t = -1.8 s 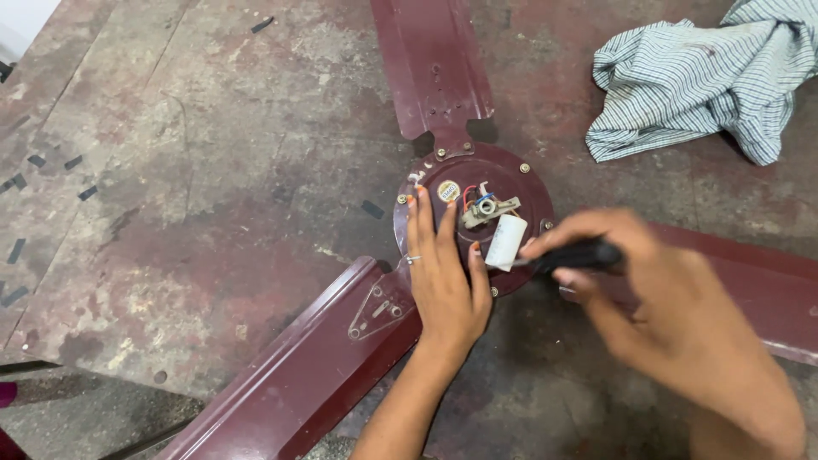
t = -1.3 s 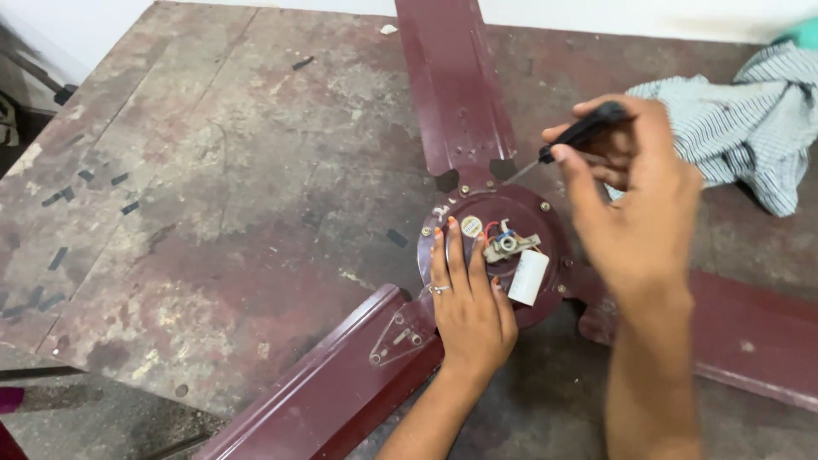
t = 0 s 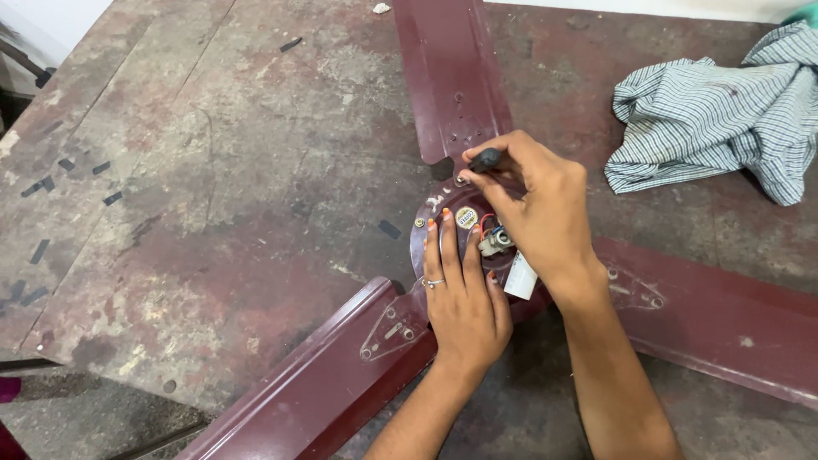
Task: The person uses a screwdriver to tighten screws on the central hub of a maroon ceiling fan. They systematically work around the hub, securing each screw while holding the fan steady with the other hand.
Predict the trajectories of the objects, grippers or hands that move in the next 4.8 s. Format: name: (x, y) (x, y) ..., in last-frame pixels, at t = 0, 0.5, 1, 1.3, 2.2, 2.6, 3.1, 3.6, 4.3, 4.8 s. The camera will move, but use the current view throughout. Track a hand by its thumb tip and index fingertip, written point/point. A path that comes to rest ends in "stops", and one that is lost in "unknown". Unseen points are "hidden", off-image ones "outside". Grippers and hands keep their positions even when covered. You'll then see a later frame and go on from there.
black-handled screwdriver: (483, 162) (492, 158) (541, 139) (532, 140) (529, 141) (525, 145) (525, 146) (530, 157) (511, 160) (501, 168)
right hand: (471, 172)/(479, 154) (476, 166)/(486, 149) (527, 142)/(547, 90) (516, 147)/(540, 102) (536, 136)/(538, 99) (529, 140)/(523, 116) (524, 140)/(523, 118) (521, 158)/(527, 121) (515, 167)/(518, 111) (494, 173)/(501, 149)

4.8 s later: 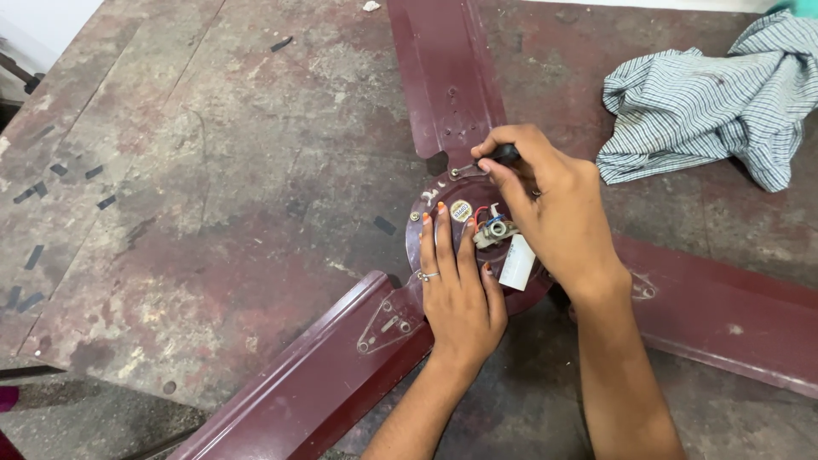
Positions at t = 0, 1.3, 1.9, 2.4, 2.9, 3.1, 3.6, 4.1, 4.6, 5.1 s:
black-handled screwdriver: (493, 158) (495, 161) (535, 147) (527, 151) (520, 149) (509, 152) (511, 149) (478, 210) (444, 243) (442, 262)
left hand: (484, 270)/(466, 221) (483, 269)/(463, 222) (485, 272)/(465, 222) (485, 272)/(465, 223) (484, 270)/(464, 222) (485, 269)/(464, 223) (502, 278)/(474, 228) (547, 306)/(552, 259) stops
right hand: (486, 164)/(492, 140) (499, 171)/(493, 136) (542, 157)/(540, 108) (535, 162)/(531, 115) (523, 160)/(523, 134) (509, 162)/(506, 135) (508, 163)/(507, 136) (473, 229)/(473, 198) (453, 260)/(430, 231) (461, 279)/(427, 257)

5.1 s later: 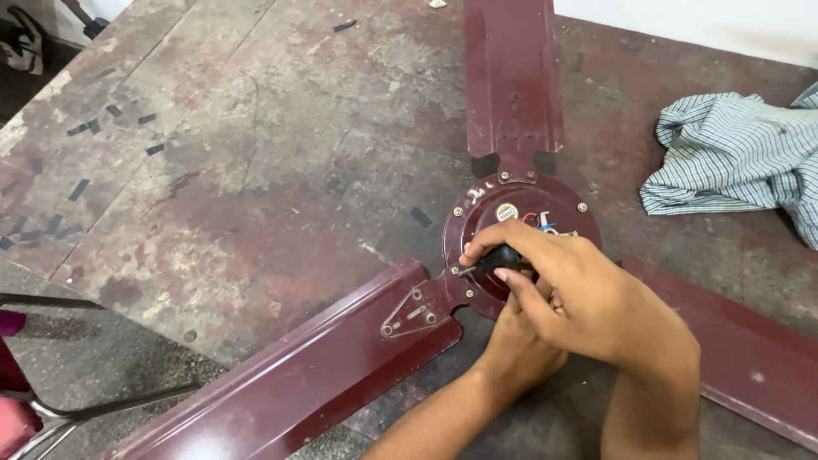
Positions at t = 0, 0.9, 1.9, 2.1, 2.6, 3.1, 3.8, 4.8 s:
black-handled screwdriver: (491, 261) (491, 252) (483, 267) (487, 260) (526, 271) (509, 271) (507, 263) (480, 292)
left hand: (570, 326)/(579, 284) (576, 323)/(586, 290) (566, 322)/(580, 289) (567, 324)/(581, 289) (570, 324)/(585, 295) (566, 328)/(576, 296) (568, 325)/(578, 297) (580, 312)/(589, 273)
right hand: (507, 281)/(477, 254) (493, 269)/(480, 244) (471, 289)/(475, 254) (476, 283)/(480, 251) (526, 295)/(514, 267) (500, 295)/(497, 265) (495, 282)/(502, 253) (472, 306)/(490, 277)

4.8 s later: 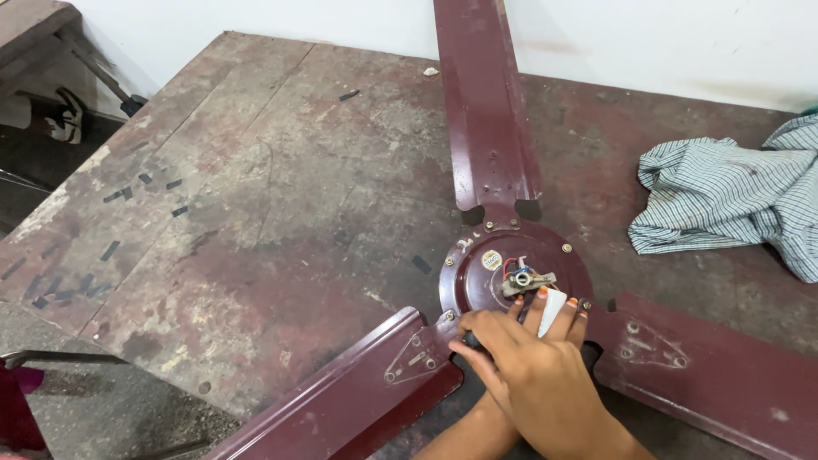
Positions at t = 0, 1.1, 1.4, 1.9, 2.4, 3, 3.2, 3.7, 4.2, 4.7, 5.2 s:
black-handled screwdriver: (470, 337) (705, 279) (667, 281) (643, 281) (636, 288) (646, 282) (660, 282) (671, 266) (641, 257) (628, 254) (700, 284)
left hand: (575, 354)/(580, 314) (555, 349)/(567, 314) (547, 352)/(568, 313) (547, 351)/(571, 310) (552, 351)/(572, 311) (549, 354)/(569, 311) (552, 350)/(548, 313) (555, 344)/(537, 311) (553, 343)/(539, 310) (553, 344)/(541, 309) (552, 343)/(544, 305)
right hand: (463, 351)/(479, 322) (687, 275)/(733, 251) (651, 290)/(685, 263) (628, 293)/(649, 266) (616, 298)/(636, 281) (625, 290)/(643, 276) (643, 285)/(665, 271) (658, 277)/(674, 249) (642, 269)/(645, 236) (631, 269)/(636, 239) (714, 295)/(694, 293)

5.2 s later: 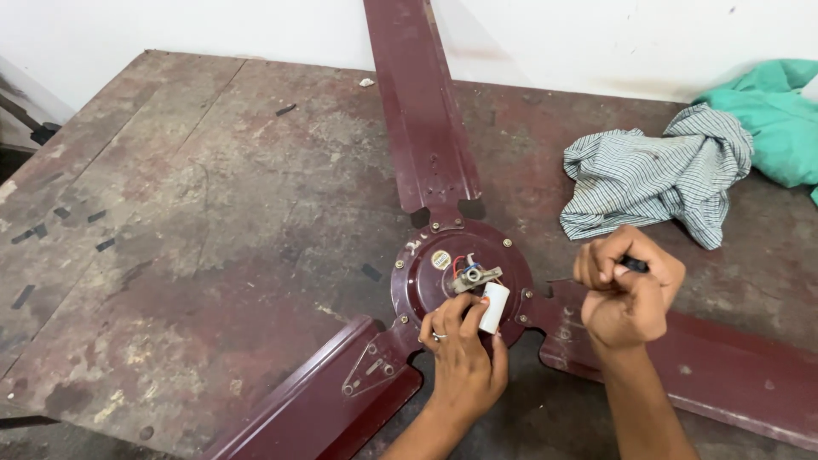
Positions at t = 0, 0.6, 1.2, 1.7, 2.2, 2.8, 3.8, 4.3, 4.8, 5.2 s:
black-handled screwdriver: (613, 268) (585, 272) (563, 273) (571, 274) (573, 274) (568, 266) (571, 269) (588, 262) (568, 270) (565, 276)
right hand: (625, 277)/(609, 277) (591, 277)/(582, 286) (571, 245)/(546, 278) (589, 227)/(582, 282) (590, 230)/(593, 287) (597, 225)/(575, 279) (593, 224)/(590, 281) (648, 207)/(613, 257) (595, 229)/(567, 279) (582, 233)/(579, 290)

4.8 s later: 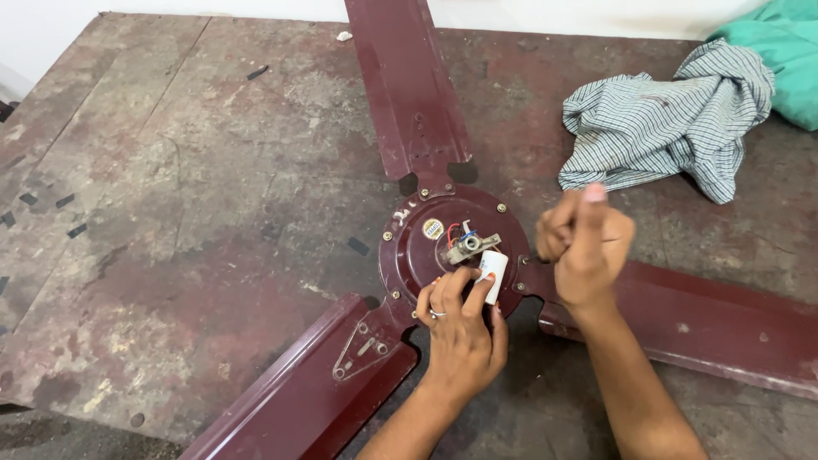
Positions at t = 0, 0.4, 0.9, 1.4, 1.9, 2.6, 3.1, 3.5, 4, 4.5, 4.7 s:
black-handled screwdriver: (571, 235) (568, 241) (535, 254) (544, 245) (548, 231) (583, 244) (586, 248) stops
right hand: (601, 189)/(570, 245) (586, 193)/(583, 255) (543, 234)/(533, 269) (549, 253)/(534, 266) (561, 223)/(542, 241) (609, 208)/(620, 246) (607, 211)/(619, 250) (607, 211)/(620, 251) (606, 210)/(618, 247) (608, 209)/(618, 254) (607, 217)/(621, 259)

